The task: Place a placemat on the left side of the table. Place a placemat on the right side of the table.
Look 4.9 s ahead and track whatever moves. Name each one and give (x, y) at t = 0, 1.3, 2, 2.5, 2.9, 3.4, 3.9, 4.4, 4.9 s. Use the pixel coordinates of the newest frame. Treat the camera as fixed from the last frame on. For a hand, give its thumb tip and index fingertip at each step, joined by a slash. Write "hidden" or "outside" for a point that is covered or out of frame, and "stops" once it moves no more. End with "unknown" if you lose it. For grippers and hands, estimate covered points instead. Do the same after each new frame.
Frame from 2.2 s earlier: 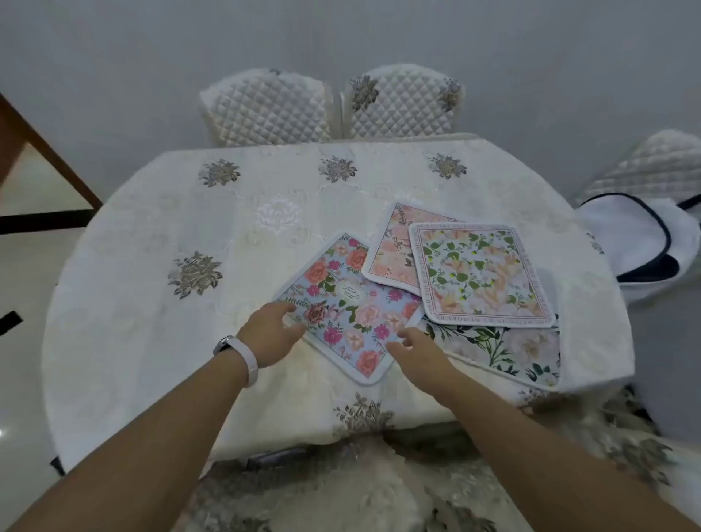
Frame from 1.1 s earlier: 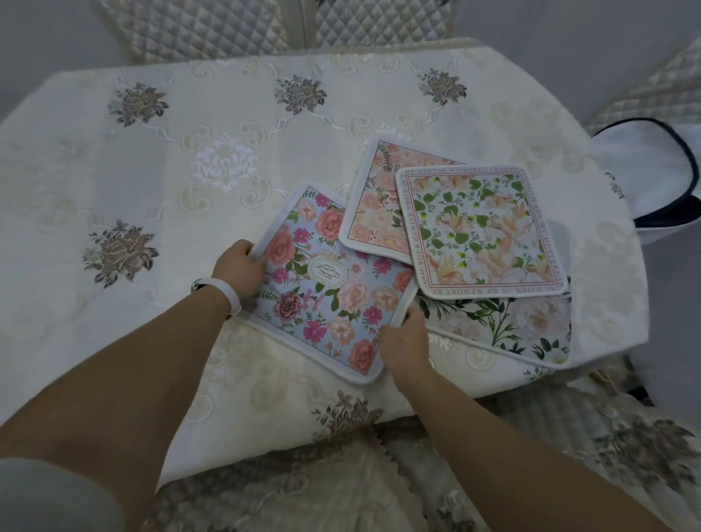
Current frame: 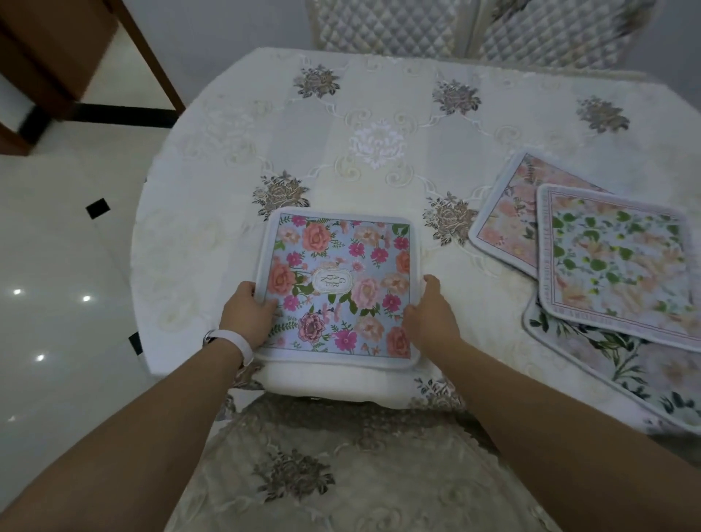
green leaf and lily placemat with lettered border: (619, 263) (619, 263) (617, 263) (617, 265) (544, 262) (274, 323) (38, 389) outside outside
left hand: (274, 298)/(263, 300) (511, 308)/(500, 284) (566, 275)/(550, 261) (560, 276)/(562, 263) (473, 290)/(479, 280) (154, 389)/(139, 380) outside outside outside
right hand: (411, 303)/(421, 281) (601, 324)/(613, 311) (690, 296)/outside (700, 294)/(698, 291) (642, 288)/(641, 280) (389, 337)/(388, 338) (169, 382)/(167, 373) (89, 286)/(86, 285) (54, 214)/(53, 214)

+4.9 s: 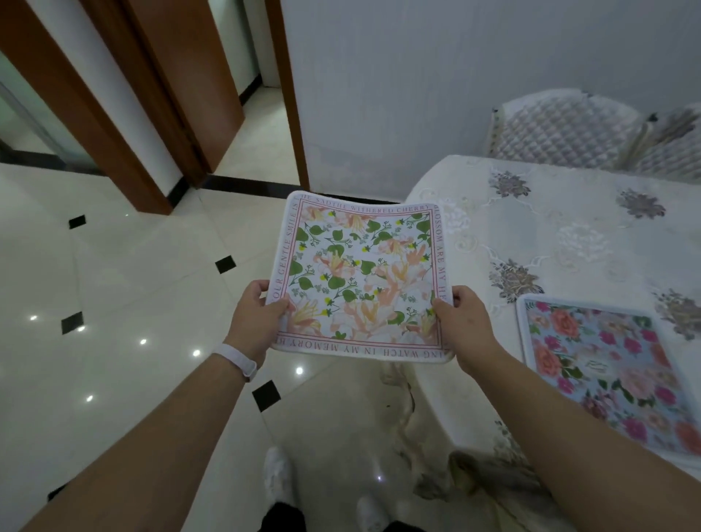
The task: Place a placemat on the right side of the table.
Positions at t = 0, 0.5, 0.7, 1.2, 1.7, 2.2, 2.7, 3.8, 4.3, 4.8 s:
green leaf and lily placemat with lettered border: (360, 277) (338, 199) (360, 181) (432, 135) (466, 96) (469, 51) (517, 42) (679, 85) (697, 116) outside
left hand: (285, 294)/(280, 288) (277, 202)/(277, 196) (305, 180)/(306, 173) (384, 131)/(385, 127) (422, 96)/(423, 94) (438, 52)/(439, 47) (488, 44)/(491, 40) (682, 75)/(688, 75) outside outside
right hand: (439, 297)/(438, 297) (404, 239)/(403, 235) (422, 226)/(421, 221) (472, 181)/(471, 177) (500, 134)/(500, 127) (492, 84)/(491, 82) (533, 70)/(536, 69) (644, 111)/(645, 109) (655, 125)/(655, 124) (667, 139)/(669, 139)

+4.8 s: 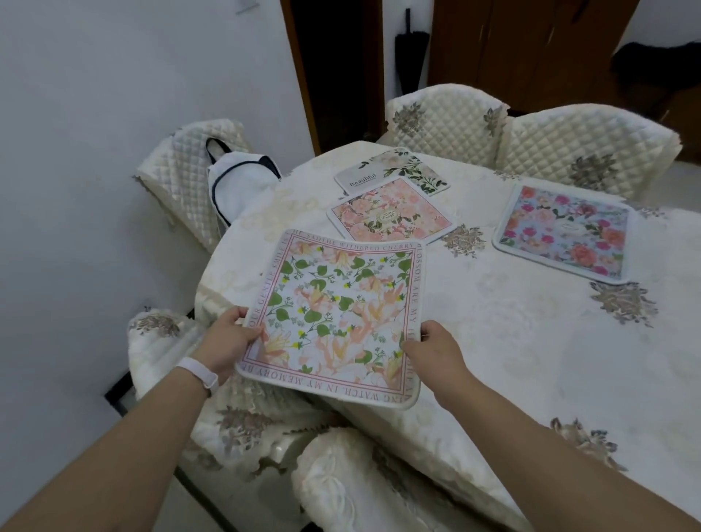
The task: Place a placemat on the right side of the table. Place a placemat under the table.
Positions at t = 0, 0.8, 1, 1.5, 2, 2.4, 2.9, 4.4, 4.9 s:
green leaf and lily placemat with lettered border: (336, 315) (295, 282) (299, 289) (301, 294) stops
left hand: (260, 327)/(259, 322) (242, 283)/(241, 277) (248, 285)/(249, 280) (252, 291)/(252, 282) (263, 290)/(264, 276) (306, 317)/(312, 293) (424, 401)/(420, 364) outside outside
right hand: (407, 338)/(405, 337) (329, 309)/(328, 310) (331, 318)/(329, 318) (331, 326)/(335, 327) (336, 316)/(357, 311) (378, 338)/(400, 324) (533, 435)/(547, 404) outside outside

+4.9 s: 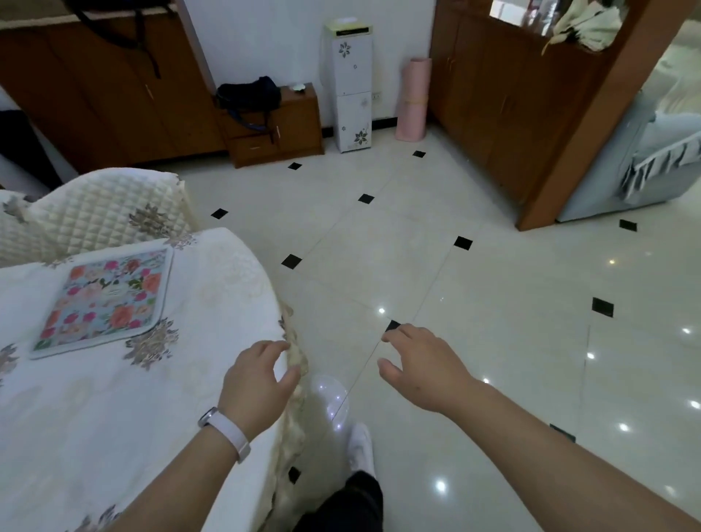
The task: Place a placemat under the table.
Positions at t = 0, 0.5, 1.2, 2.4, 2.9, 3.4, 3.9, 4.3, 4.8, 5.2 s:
left hand: (295, 364)/(288, 345) (297, 226)/(292, 227) (297, 140)/(285, 138) (137, 101)/(124, 106) (63, 116)/(49, 131) outside outside outside outside outside
right hand: (380, 355)/(383, 333) (346, 210)/(350, 202) (324, 125)/(323, 123) (158, 84)/(153, 85) (77, 101)/(68, 105) outside outside outside outside outside

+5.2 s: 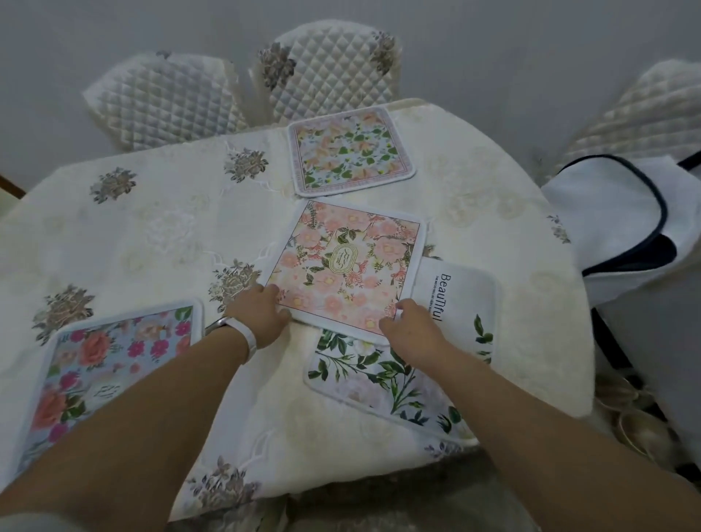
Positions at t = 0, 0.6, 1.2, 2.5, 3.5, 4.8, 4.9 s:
pink floral placemat: (344, 263) (343, 265) (337, 285) outside outside outside outside
left hand: (285, 310)/(277, 295) (279, 280)/(266, 269) (260, 307)/(269, 284) outside unknown
right hand: (381, 317)/(398, 302) (393, 297)/(397, 290) (403, 312)/(395, 302) outside outside outside outside

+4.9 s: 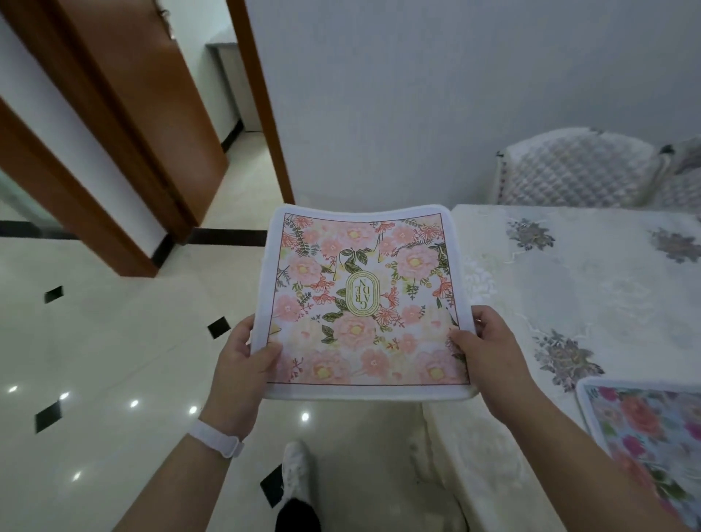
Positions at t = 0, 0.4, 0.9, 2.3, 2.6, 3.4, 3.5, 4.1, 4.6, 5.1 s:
pink floral placemat: (363, 298) (332, 206) (414, 186) (586, 214) (590, 226) (588, 236) (590, 236) (589, 237) (590, 233) (594, 203)
left hand: (277, 343)/(276, 316) (269, 223)/(271, 203) (357, 185)/(366, 168) (547, 197)/(562, 193) (550, 210)/(564, 203) (545, 215)/(552, 210) (545, 214)/(551, 210) (537, 221)/(550, 216) (539, 220)/(551, 216) (560, 198)/(581, 198)
right hand: (455, 333)/(453, 320) (398, 252)/(395, 240) (458, 242)/(459, 235) (579, 268)/(581, 270) (581, 282)/(585, 277) (584, 286)/(587, 289) (585, 286)/(588, 288) (567, 275)/(590, 287) (572, 267)/(592, 280) (576, 233)/(595, 249)

